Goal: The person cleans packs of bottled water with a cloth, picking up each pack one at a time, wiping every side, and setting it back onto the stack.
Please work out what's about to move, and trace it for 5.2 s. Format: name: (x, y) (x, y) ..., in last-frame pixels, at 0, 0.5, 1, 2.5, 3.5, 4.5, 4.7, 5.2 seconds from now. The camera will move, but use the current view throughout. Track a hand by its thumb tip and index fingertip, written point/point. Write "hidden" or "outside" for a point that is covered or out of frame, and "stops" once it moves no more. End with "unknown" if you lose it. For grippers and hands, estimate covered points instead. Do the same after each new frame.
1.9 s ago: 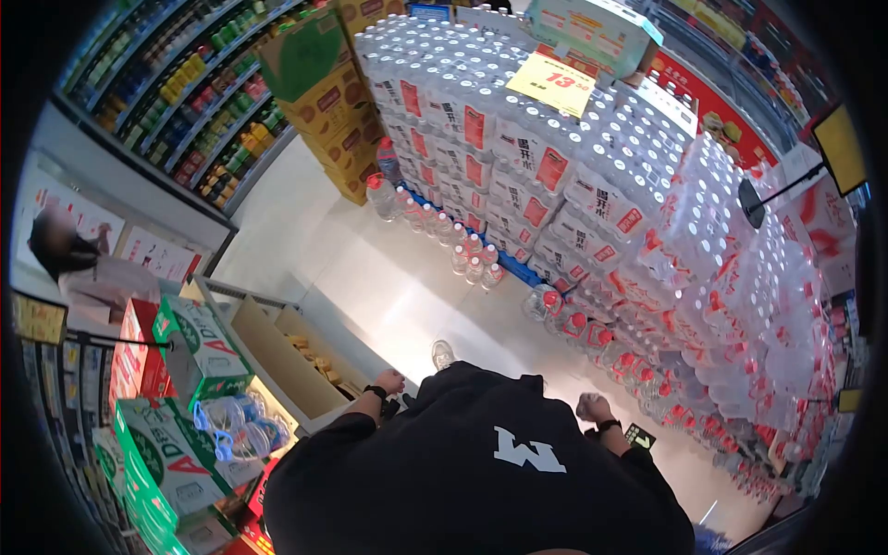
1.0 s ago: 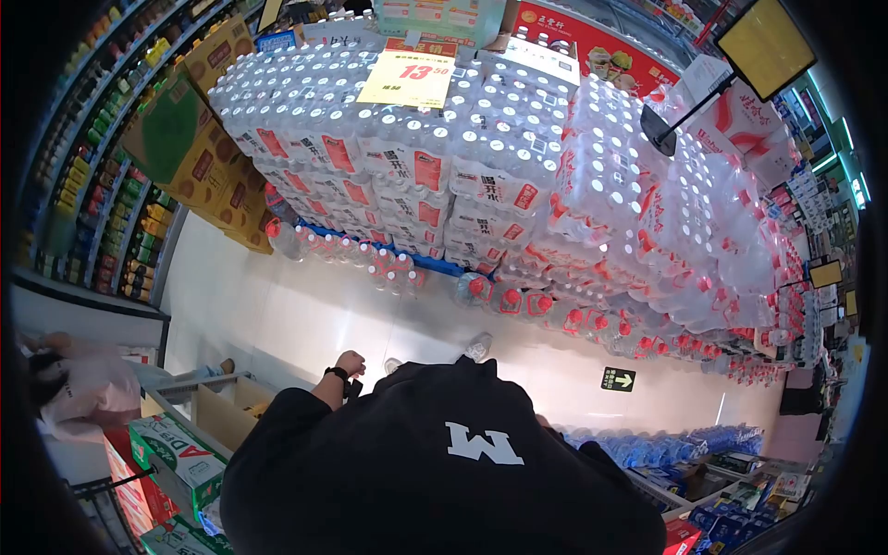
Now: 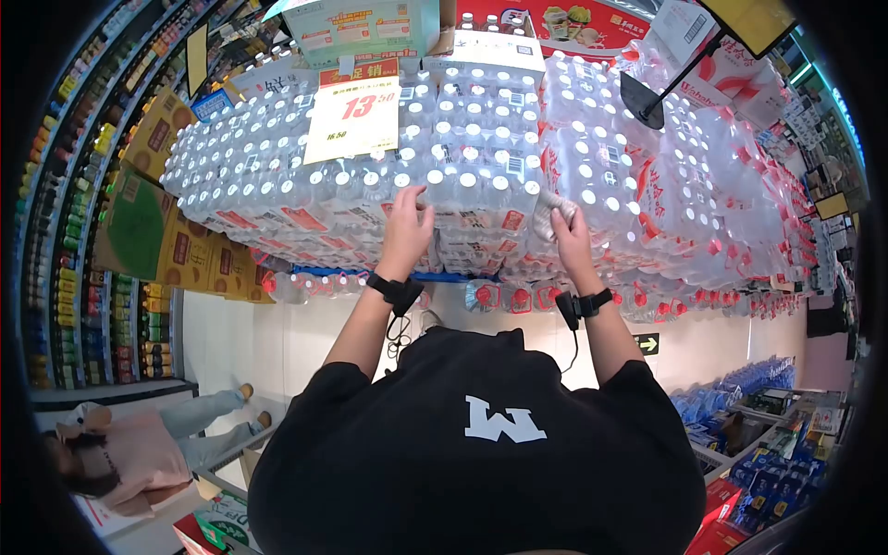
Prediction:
gray striped cloth: (552, 212) (540, 180) (542, 177) (470, 149) (456, 154) (530, 179) (512, 182) (512, 203)
left hand: (431, 209)/(423, 193) (450, 196)/(430, 178) (451, 211)/(433, 189) (446, 195)/(437, 194) (445, 194)/(442, 195) (444, 195)/(442, 193) stops
right hand: (554, 213)/(551, 206) (553, 167)/(535, 168) (551, 160)/(535, 165) (481, 154)/(470, 142) (466, 163)/(452, 151) (537, 190)/(524, 171) (521, 192)/(508, 173) (523, 209)/(509, 197)

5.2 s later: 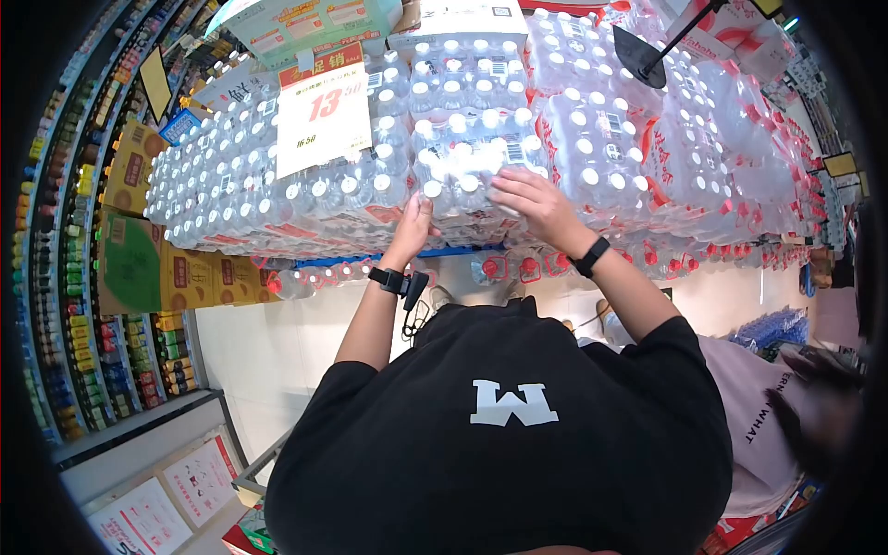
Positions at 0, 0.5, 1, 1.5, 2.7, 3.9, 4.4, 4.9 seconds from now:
shrink-wrapped pack of bottled water: (475, 164) (475, 164) (476, 165) (481, 181) (479, 196) (475, 188) (477, 196) (480, 195)
gray striped cloth: (504, 198) (527, 211) (551, 171) (557, 154) (524, 138) (445, 197) (484, 206) (512, 171)
right hand: (517, 203)/(500, 193) (537, 211)/(524, 194) (565, 167)/(548, 160) (574, 151)/(555, 141) (534, 125)/(521, 127) (462, 200)/(440, 186) (498, 208)/(479, 198) (529, 181)/(506, 166)

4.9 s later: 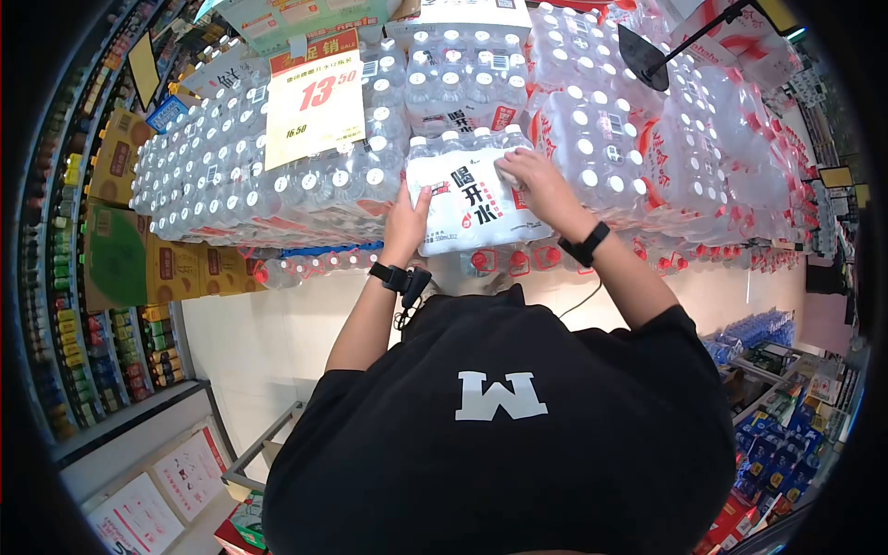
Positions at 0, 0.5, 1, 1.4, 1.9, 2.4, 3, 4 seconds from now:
gray striped cloth: (511, 169) (517, 153) (484, 168) (456, 198) (425, 239) (441, 248) (482, 252) (554, 216)
right hand: (528, 181)/(505, 164) (531, 164)/(513, 149) (496, 180)/(478, 166) (474, 208)/(453, 196) (438, 238)/(412, 226) (463, 246)/(434, 234) (497, 257)/(478, 249) (554, 213)/(551, 202)

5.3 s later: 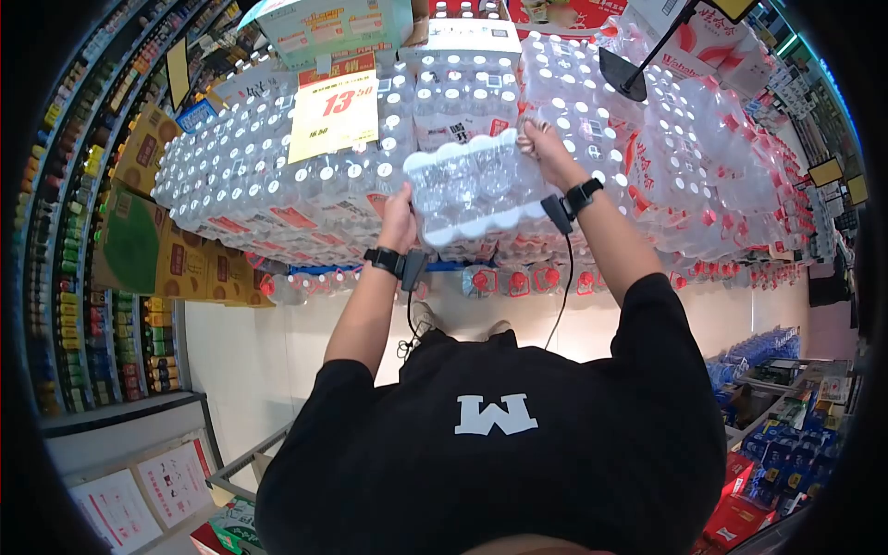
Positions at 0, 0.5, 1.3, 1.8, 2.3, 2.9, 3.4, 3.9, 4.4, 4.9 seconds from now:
shrink-wrapped pack of bottled water: (476, 186) (471, 169) (475, 167) (475, 168) (474, 168) (474, 170) (477, 171) (478, 174) (482, 206) (471, 188)
gray striped cloth: (529, 136) (448, 137) (423, 178) (435, 181) (512, 181) (541, 192) (549, 209) (544, 203) (520, 190) (516, 138)
left hand: (407, 184)/(422, 180) (414, 191)/(423, 193) (414, 191)/(424, 194) (416, 191)/(424, 188) (414, 189)/(422, 190) (412, 190)/(424, 191) (423, 220)/(423, 205) (452, 212)/(425, 192) (444, 182)/(429, 191) (437, 190)/(426, 183)
right hand: (525, 125)/(522, 128) (448, 141)/(443, 131) (442, 182)/(421, 170) (452, 197)/(432, 179) (520, 190)/(502, 170) (552, 201)/(534, 183) (557, 200)/(546, 193) (556, 192)/(542, 185) (523, 179)/(520, 175) (510, 145)/(518, 137)

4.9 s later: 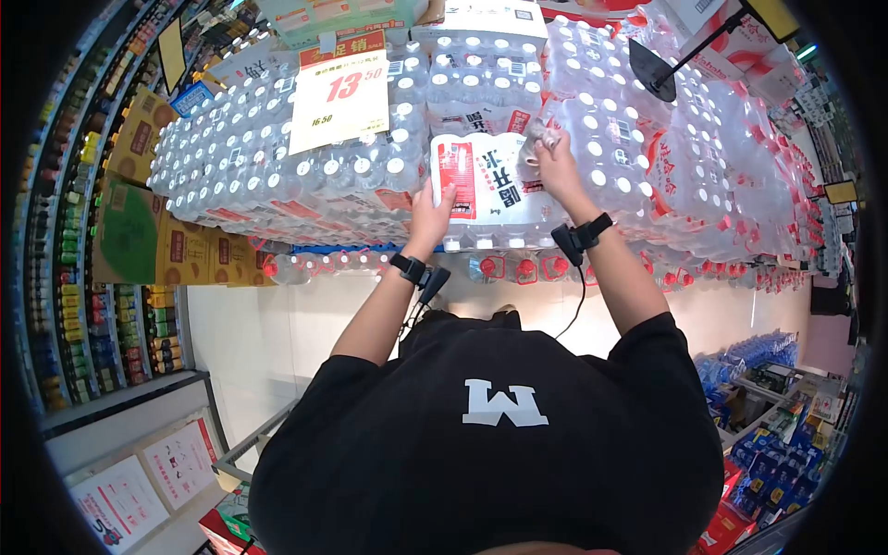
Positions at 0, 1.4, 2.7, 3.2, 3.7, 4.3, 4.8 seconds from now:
shrink-wrapped pack of bottled water: (488, 187) (496, 189) (497, 193) (494, 191) (495, 188) (500, 201) (489, 191)
gray striped cloth: (541, 137) (526, 200) (459, 245) (573, 226) (569, 226) (580, 177) (553, 156)
left hand: (452, 188)/(440, 178) (442, 181)/(429, 172) (440, 179)/(436, 184) (443, 183)/(439, 186) (426, 212)/(434, 213) (422, 173)/(446, 179) (421, 186)/(432, 184)
right hand: (534, 145)/(543, 135) (536, 212)/(523, 193) (471, 252)/(457, 240) (572, 232)/(573, 217) (583, 218)/(569, 210) (595, 174)/(577, 161) (568, 148)/(554, 144)

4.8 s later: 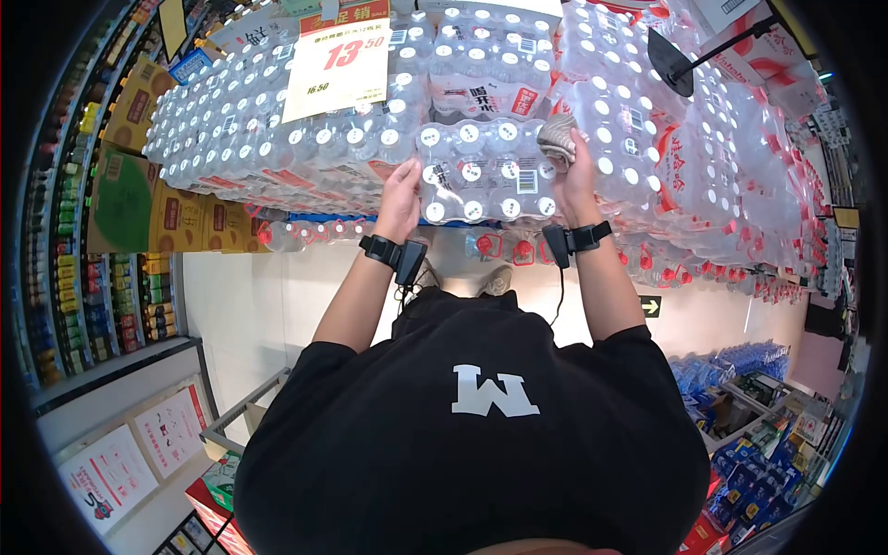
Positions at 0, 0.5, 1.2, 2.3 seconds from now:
shrink-wrapped pack of bottled water: (487, 169) (488, 144) (483, 129) (478, 135)
gray striped cloth: (558, 139) (552, 116) (547, 102) (549, 114)
left hand: (416, 160)/(428, 158) (451, 188)/(425, 158) (453, 160)/(422, 128) (389, 281)/(390, 283)
right hand: (575, 132)/(560, 126) (569, 109)/(554, 107) (561, 97)/(554, 98) (550, 112)/(556, 113)

